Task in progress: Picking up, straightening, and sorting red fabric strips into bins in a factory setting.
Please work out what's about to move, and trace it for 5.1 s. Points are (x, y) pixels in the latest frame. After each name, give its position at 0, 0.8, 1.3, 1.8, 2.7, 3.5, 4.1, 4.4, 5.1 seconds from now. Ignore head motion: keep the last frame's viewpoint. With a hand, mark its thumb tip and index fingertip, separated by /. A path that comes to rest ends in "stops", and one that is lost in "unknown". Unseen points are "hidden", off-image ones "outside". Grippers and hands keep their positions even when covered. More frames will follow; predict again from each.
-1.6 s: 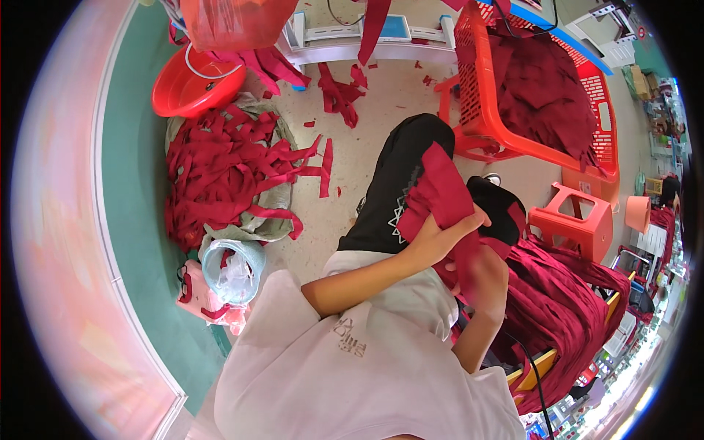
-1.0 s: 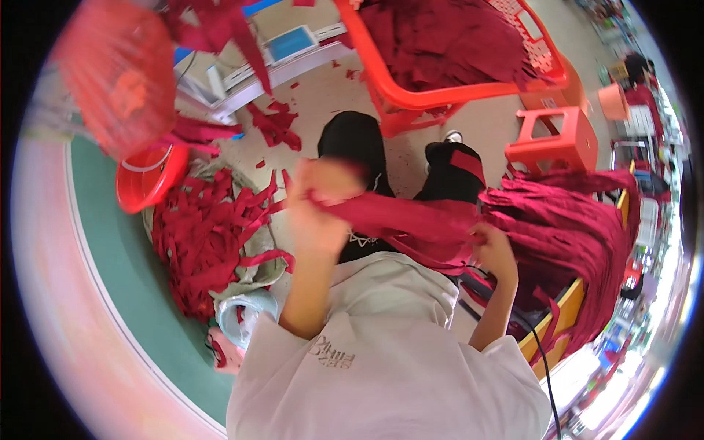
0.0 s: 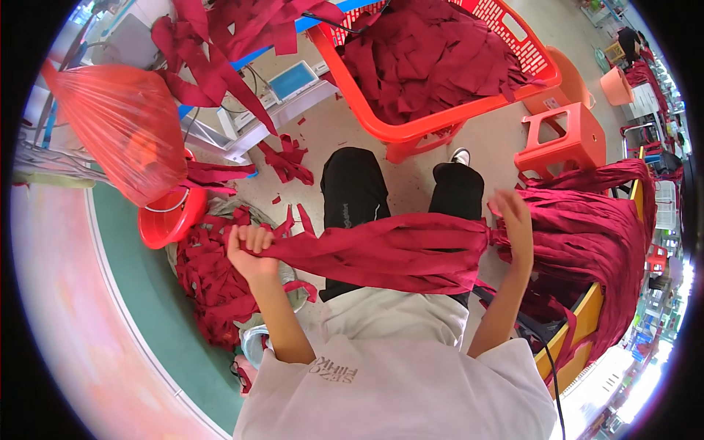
bundle of red fabric strips: (385, 252) (396, 260) (412, 258) (410, 249) (384, 250) (403, 243) (388, 261) (448, 343) (485, 333)
red fabric strip: hidden (425, 73) (414, 244) (421, 244) (386, 249) (409, 244) hidden hidden hidden
left hand: (235, 226)/(242, 239) (305, 213)/(324, 225) (319, 191)/(334, 211) (374, 225)/(383, 227) (351, 212)/(389, 207) (307, 196)/(327, 213) (364, 338)/(411, 344) (425, 413)/(493, 410) (405, 434)/outside
right hand: (498, 203)/(495, 195) (444, 86)/(420, 75) (484, 266)/(480, 263) (475, 231)/(459, 230) (393, 242)/(387, 245) (466, 267)/(463, 254) (500, 271)/(502, 255) (489, 255)/(491, 236) (493, 238)/(491, 222)

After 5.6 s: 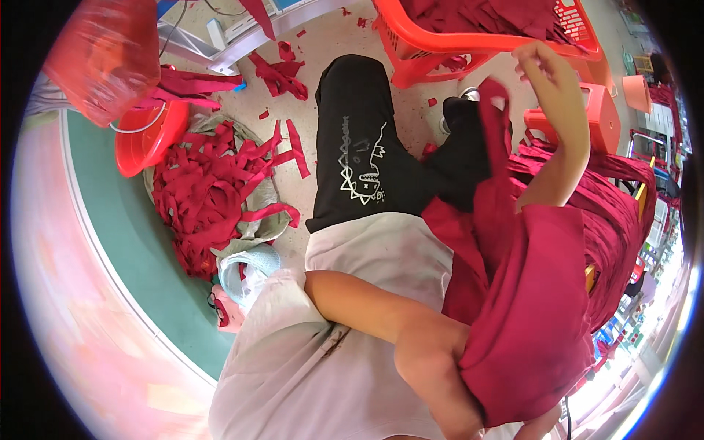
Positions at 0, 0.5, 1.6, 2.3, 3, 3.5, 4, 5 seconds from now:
bundle of red fabric strips: (526, 308) (495, 269) (434, 178) (395, 183) (396, 193) (405, 184) (404, 184) (406, 175)
red fabric strip: hidden hidden (491, 146) (404, 77) (409, 84) (437, 105) (442, 104) (444, 122)
left hand: (392, 387)/(472, 434) (363, 343)/(413, 379) (454, 164)/(452, 173) (451, 197)/(436, 154) (461, 200)/(458, 167) (420, 167)/(427, 170) (442, 193)/(440, 155) (425, 162)/(442, 151)
right hand: (522, 55)/(519, 53) (421, 10)/outside (541, 174)/(544, 164) (415, 180)/(419, 166) (394, 186)/(385, 161) (435, 172)/(435, 150) (424, 190)/(419, 163) (434, 202)/(438, 199)

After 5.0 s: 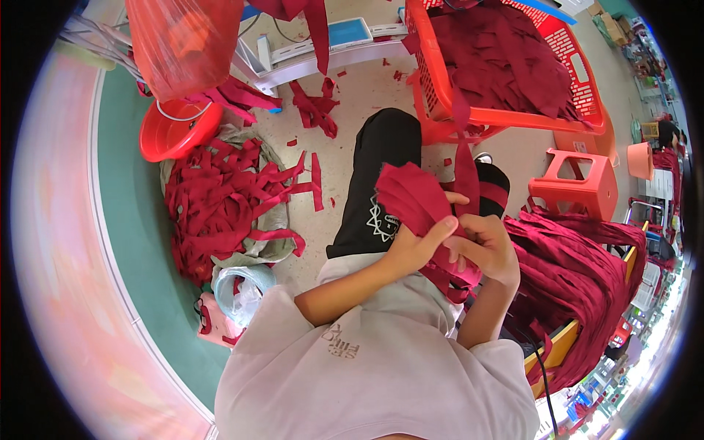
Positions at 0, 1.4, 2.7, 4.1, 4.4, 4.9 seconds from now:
bundle of red fabric strips: (429, 220) (416, 223) (411, 227) (427, 242) (427, 243) (432, 240)
red fabric strip: (466, 181) (569, 261) (554, 315) hidden hidden hidden
red fabric strip: hidden hidden hidden (434, 46) (464, 42) (445, 156)
left hand: (447, 211)/(461, 205) (322, 155)/(348, 156) (310, 146)/(329, 142) (363, 162)/(364, 181) (371, 170)/(375, 189) (375, 160)/(425, 178)
right hand: (448, 245)/(451, 244) (583, 304)/(587, 301) (575, 342)/(581, 339) (434, 57)/(439, 47) (472, 37)/(463, 38) (435, 236)/(440, 239)

